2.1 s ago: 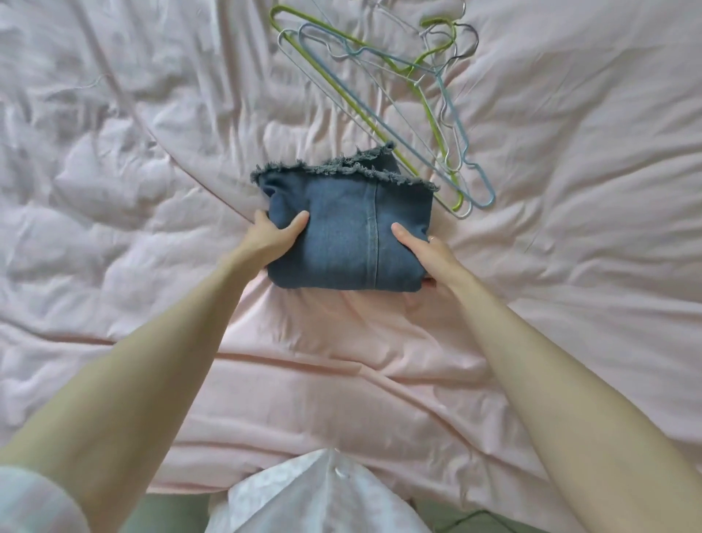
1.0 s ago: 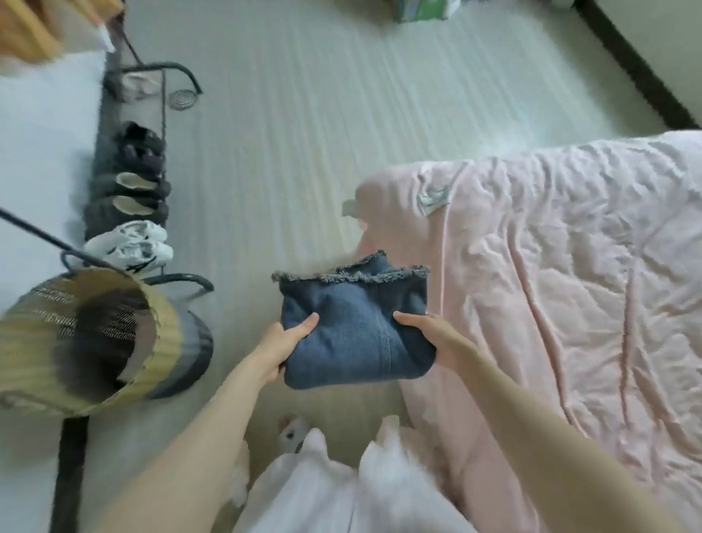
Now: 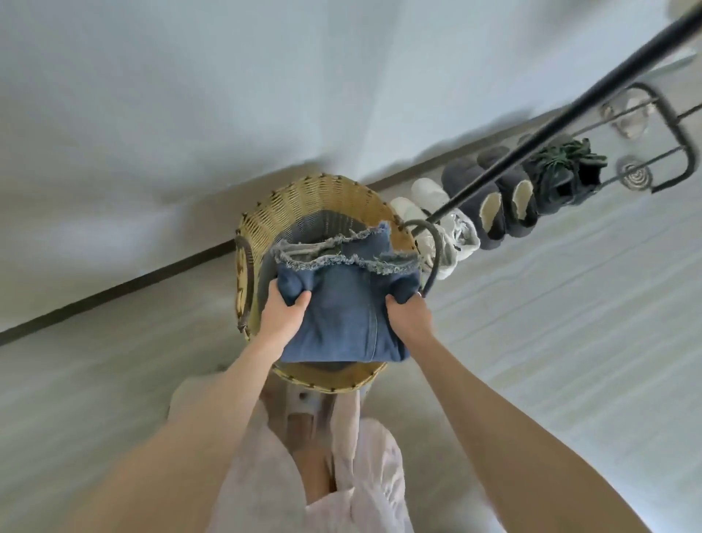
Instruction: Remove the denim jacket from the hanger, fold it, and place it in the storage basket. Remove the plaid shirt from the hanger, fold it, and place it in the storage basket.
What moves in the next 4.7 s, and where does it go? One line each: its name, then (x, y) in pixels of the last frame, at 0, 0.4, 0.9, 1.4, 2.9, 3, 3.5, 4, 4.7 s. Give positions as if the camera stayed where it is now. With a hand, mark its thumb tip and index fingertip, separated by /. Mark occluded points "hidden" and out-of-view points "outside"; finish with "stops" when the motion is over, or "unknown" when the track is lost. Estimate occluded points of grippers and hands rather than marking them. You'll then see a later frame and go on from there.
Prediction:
folded blue denim jacket: (344, 306) (332, 287) (325, 289) (345, 274) hidden hidden hidden hidden hidden
left hand: (308, 287)/(291, 272) (306, 276)/(293, 274) (302, 288)/(280, 285) (340, 256)/(343, 255) unknown
right hand: (389, 293)/(397, 297) (358, 275)/(368, 278) (345, 279)/(362, 275) (373, 264)/(374, 257) unknown

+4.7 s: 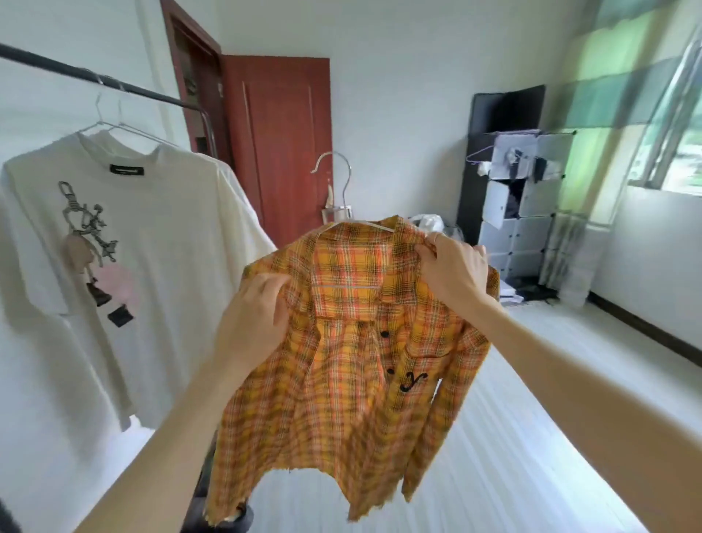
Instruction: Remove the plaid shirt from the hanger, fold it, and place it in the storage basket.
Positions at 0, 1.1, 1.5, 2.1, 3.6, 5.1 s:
yellow plaid shirt: (356, 357) outside outside outside outside outside
left hand: (280, 301)/(286, 277) outside outside outside outside outside

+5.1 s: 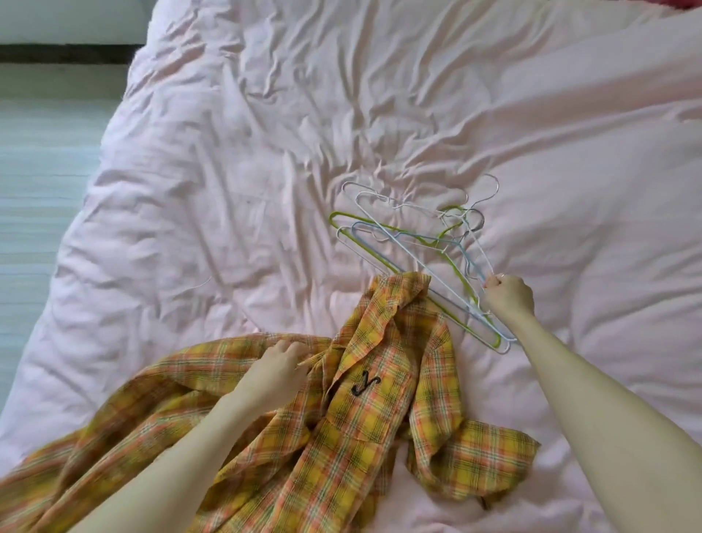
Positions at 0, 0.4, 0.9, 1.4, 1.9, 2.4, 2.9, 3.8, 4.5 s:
yellow plaid shirt: (307, 434) (313, 438) (280, 454) outside outside outside outside outside hidden
white wire hanger: (430, 248) (455, 245) stops
left hand: (304, 358)/(308, 340) (300, 363)/(307, 349) (265, 341)/(273, 331) (322, 420)/(332, 397) unknown
right hand: (495, 282)/(487, 290) (408, 290)/(410, 313) (356, 307)/(355, 321) (406, 388)/(358, 442) unknown

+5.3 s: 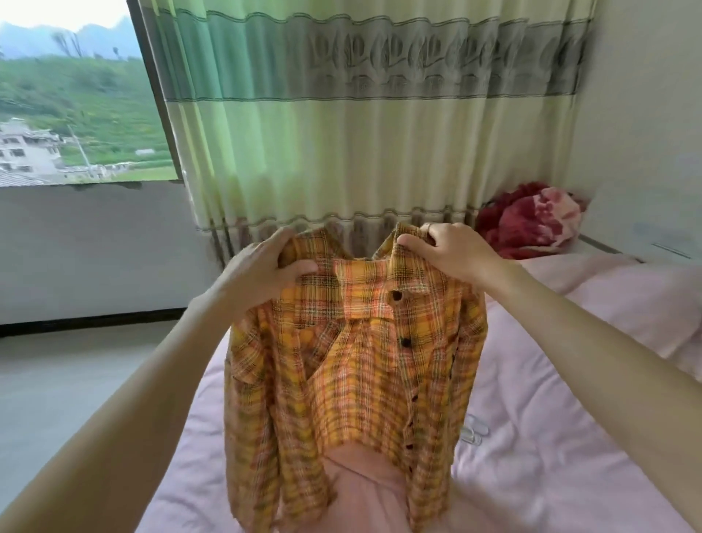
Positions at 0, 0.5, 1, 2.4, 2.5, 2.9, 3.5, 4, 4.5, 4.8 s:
yellow plaid shirt: (353, 374) (424, 484) outside (369, 505) (368, 495) (371, 503) (370, 500) (370, 530) outside outside
left hand: (320, 260)/(298, 250) (322, 338)/(323, 351) (415, 234)/(279, 379) (309, 416)/(302, 413) (317, 413)/(314, 414) (338, 428)/(338, 440) (339, 426)/(345, 427) (307, 507)/(287, 484) outside outside
right hand: (397, 235)/(424, 253) (493, 313)/(493, 326) outside (383, 398)/(385, 397) (379, 396)/(381, 399) (367, 419)/(374, 427) (364, 421)/(362, 427) (357, 516)/(353, 523) (354, 518)/(352, 515) (344, 523)/(336, 522)

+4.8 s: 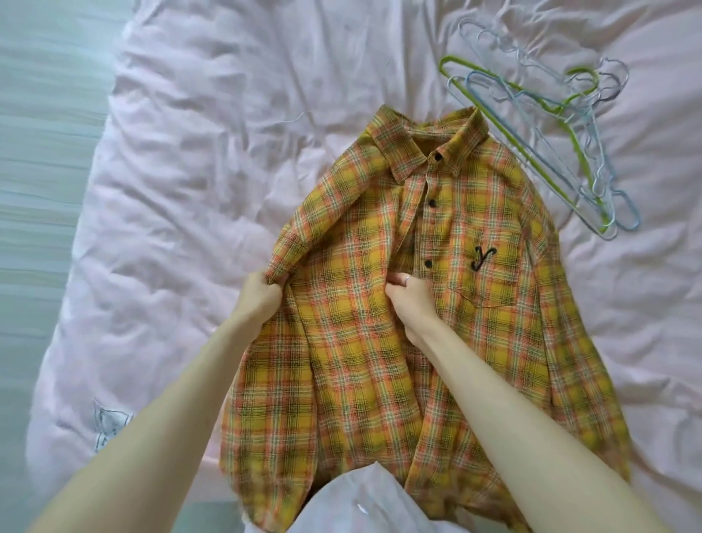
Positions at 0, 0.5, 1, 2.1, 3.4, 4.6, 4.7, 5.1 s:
yellow plaid shirt: (411, 313) (415, 322) (424, 343) (408, 367) (417, 386) (417, 368) (419, 365) (417, 361)
left hand: (285, 270)/(293, 281) (283, 281)/(270, 270) (318, 427)/(263, 396) (243, 464)/(247, 450) (253, 503)/(245, 500) (359, 506)/(375, 456) (348, 505)/(367, 457) (359, 497)/(362, 463)
right hand: (384, 282)/(373, 276) (420, 286)/(409, 289) (377, 379)/(378, 389) (364, 429)/(380, 395) (393, 510)/(398, 479) (428, 451)/(437, 441) (425, 443)/(438, 462) (438, 445)/(434, 460)

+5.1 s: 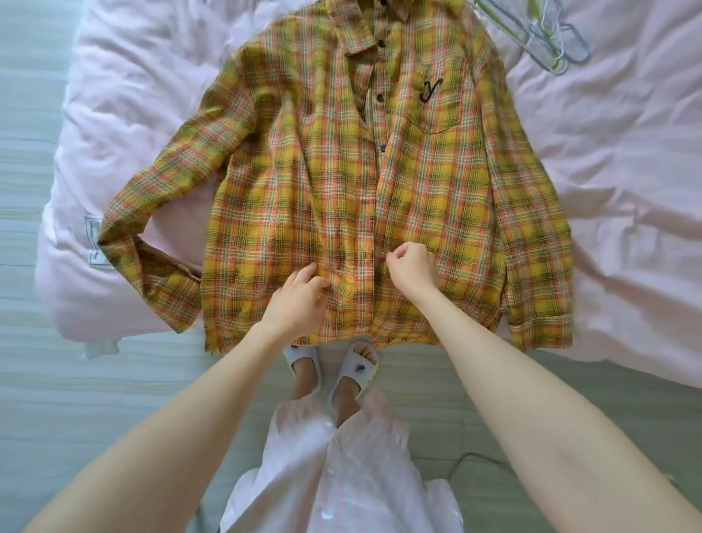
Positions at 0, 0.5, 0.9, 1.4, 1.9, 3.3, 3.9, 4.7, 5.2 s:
yellow plaid shirt: (367, 170) (372, 173) (376, 172) (373, 181) (378, 190) (382, 191) (371, 159) (379, 151) (390, 122)
left hand: (321, 295)/(326, 277) (397, 249)/(406, 237) (430, 245)/(424, 251) (409, 299)/(395, 302) (400, 310)/(397, 304) (369, 293)/(368, 283) (319, 145)/(328, 140) (379, 30)/(349, 60) outside/(368, 2)
right hand: (393, 252)/(389, 264) (476, 248)/(470, 251) (476, 247)/(470, 250) (491, 300)/(503, 305) (529, 299)/(535, 298) (534, 296)/(568, 279) (414, 123)/(420, 115) (391, 68)/(394, 76) (402, 52)/(405, 56)

